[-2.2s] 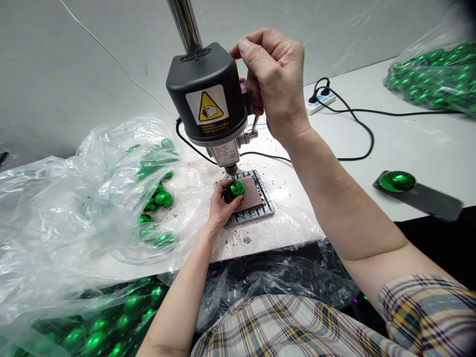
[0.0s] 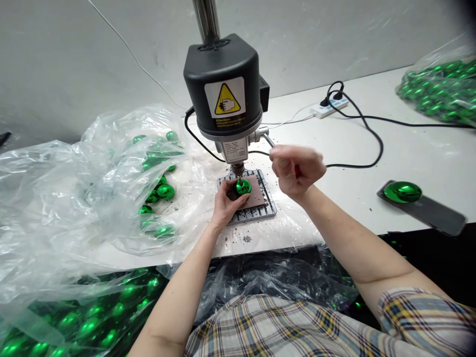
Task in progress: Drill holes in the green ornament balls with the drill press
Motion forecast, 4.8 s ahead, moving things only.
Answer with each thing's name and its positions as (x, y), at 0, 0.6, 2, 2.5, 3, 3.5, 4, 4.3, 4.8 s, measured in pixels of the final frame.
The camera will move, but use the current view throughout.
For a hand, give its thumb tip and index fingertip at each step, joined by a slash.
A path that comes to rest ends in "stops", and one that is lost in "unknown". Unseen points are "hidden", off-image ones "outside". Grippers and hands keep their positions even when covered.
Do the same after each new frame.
shiny green ornament ball: (243, 186) (251, 237) hidden hidden hidden hidden hidden hidden hidden
shiny green ornament ball: (165, 191) (165, 191) (170, 190) (227, 197) (237, 187) (243, 187) (243, 188) (244, 187) hidden
drill press lever with red knob: (273, 146) (270, 118) (267, 119) (270, 116) (270, 116) (270, 117) (270, 125) (271, 133) (270, 144)
left hand: (250, 195)/(238, 183) (258, 250)/(252, 235) (164, 180)/(175, 173) (230, 197)/(223, 188) (243, 194)/(233, 181) (250, 195)/(239, 180) stops
right hand: (274, 166)/(272, 158) (264, 38)/(264, 55) (262, 56)/(254, 50) (257, 38)/(255, 51) unknown

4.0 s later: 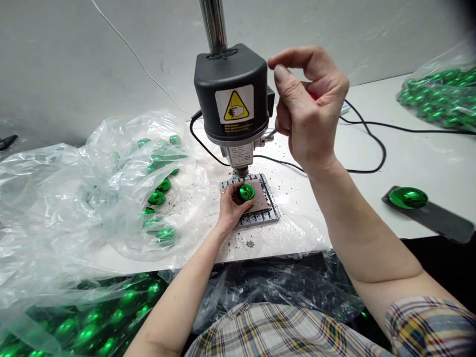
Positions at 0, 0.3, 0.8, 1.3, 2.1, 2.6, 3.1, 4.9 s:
shiny green ornament ball: (247, 191) (247, 191) hidden hidden (262, 279) hidden hidden hidden
shiny green ornament ball: (163, 184) (163, 184) (163, 184) (163, 184) (163, 184) (163, 184) (166, 191) (245, 186)
drill press lever with red knob: (277, 130) (279, 138) (278, 148) (279, 150) (275, 126) (276, 126) (272, 124) (277, 121)
right hand: (274, 66)/(269, 73) (284, 103)/(279, 105) (287, 158)/(287, 149) (283, 174)/(281, 167) (278, 50)/(271, 64) (273, 61)/(266, 68) (263, 46)/(264, 69) (272, 41)/(266, 68)

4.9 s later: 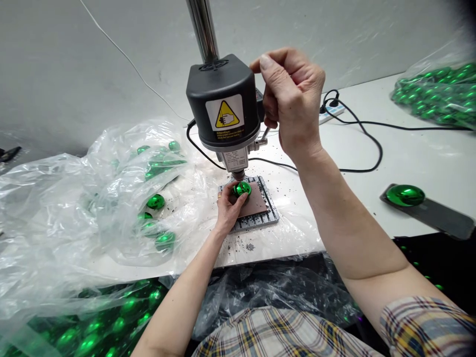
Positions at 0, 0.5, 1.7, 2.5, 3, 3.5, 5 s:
shiny green ornament ball: (243, 189) (240, 191) (244, 194) (244, 194) (245, 194) (249, 275) hidden
shiny green ornament ball: (155, 202) (155, 202) (155, 202) (155, 202) (155, 202) (155, 202) (219, 195)
drill press lever with red knob: (268, 127) (268, 127) (268, 136) (268, 151) (266, 137) (268, 133) (267, 130)
left hand: (246, 194)/(237, 184) (243, 194)/(235, 183) (252, 201)/(241, 189) (253, 201)/(241, 189) (252, 201)/(240, 189) (258, 286)/(254, 265) (216, 194)/(216, 190)
right hand: (258, 54)/(254, 79) (257, 46)/(254, 75) (267, 83)/(263, 82) (280, 157)/(279, 146) (266, 98)/(263, 89) (259, 75)/(253, 73) (250, 67)/(254, 75)

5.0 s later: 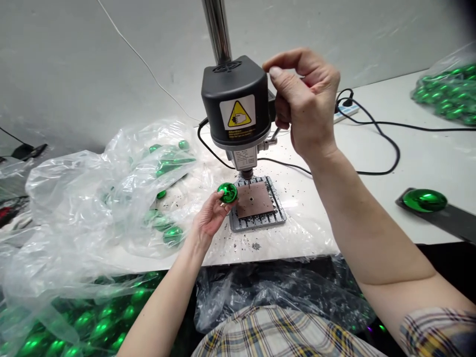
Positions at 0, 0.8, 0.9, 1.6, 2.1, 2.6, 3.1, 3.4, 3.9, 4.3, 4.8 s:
shiny green ornament ball: (228, 192) (249, 192) (252, 194) (253, 193) (253, 194) (251, 195) (254, 273) stops
shiny green ornament ball: (161, 193) (161, 193) (161, 193) (161, 193) (161, 193) (161, 193) (161, 193) (161, 193) (162, 198) (196, 193) (225, 197)
drill press lever with red knob: (278, 129) (278, 129) (278, 129) (280, 142) (280, 151) (278, 137) (276, 135) (275, 134) (273, 130) (275, 131) (277, 132)
left hand: (225, 191)/(224, 188) (253, 198)/(244, 187) (255, 200)/(247, 189) (258, 201)/(248, 189) (259, 202)/(249, 189) (258, 204)/(246, 192) (254, 299)/(266, 276) (256, 308)/(265, 298) (172, 196)/(172, 187) (187, 185)/(198, 178) (216, 194)/(220, 190)
right hand: (263, 67)/(267, 75) (269, 64)/(267, 76) (269, 61)/(267, 76) (278, 112)/(276, 112) (287, 161)/(287, 155) (278, 93)/(275, 90) (271, 85)/(269, 80) (267, 84)/(266, 80) (265, 87)/(262, 79) (267, 87)/(262, 80) (263, 71)/(266, 79)

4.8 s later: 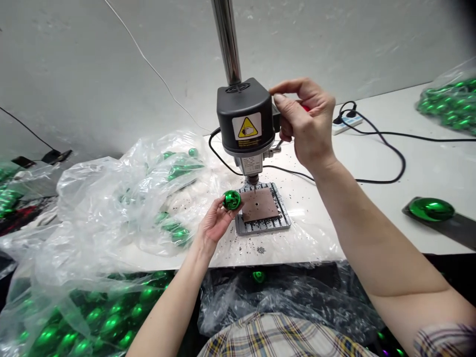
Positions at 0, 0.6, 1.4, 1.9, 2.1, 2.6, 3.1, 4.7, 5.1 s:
shiny green ornament ball: (232, 200) (250, 197) (250, 199) (252, 197) (250, 194) (259, 198) (259, 197) hidden hidden
left hand: (224, 197)/(228, 193) (255, 197)/(242, 193) (258, 202)/(240, 199) (257, 202)/(246, 193) (253, 197)/(244, 191) (266, 205)/(255, 193) (266, 205)/(254, 193) (275, 281)/(277, 267) (197, 205)/(198, 204)
right hand: (269, 93)/(271, 98) (271, 86)/(271, 96) (272, 95)/(271, 96) (273, 94)/(271, 96) (274, 93)/(269, 96) (275, 94)/(271, 97) (284, 128)/(278, 125) (278, 106)/(275, 102) (274, 108)/(272, 100)

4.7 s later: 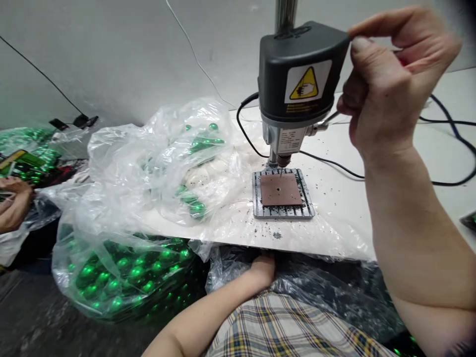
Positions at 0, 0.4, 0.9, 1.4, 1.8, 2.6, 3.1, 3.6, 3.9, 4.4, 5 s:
shiny green ornament ball: hidden hidden hidden hidden (214, 174) (247, 186) (264, 181) (273, 177) (281, 181) stops
drill press lever with red knob: (337, 113) (336, 113) (334, 105) (332, 99) (337, 110) (335, 107) (350, 103) (351, 101) (348, 103) (354, 111) (345, 126)
left hand: (285, 264)/(288, 252) (216, 181)/(217, 180) unknown
right hand: (350, 54)/(354, 43) (342, 58)/(347, 42) (342, 61)/(343, 40) (329, 57)/(339, 42) (329, 60)/(347, 48) (342, 45)/(344, 44) (355, 32)/(348, 35) (350, 32)/(345, 38) (349, 32)/(342, 39) (360, 85)/(350, 85) (341, 143)/(355, 128)

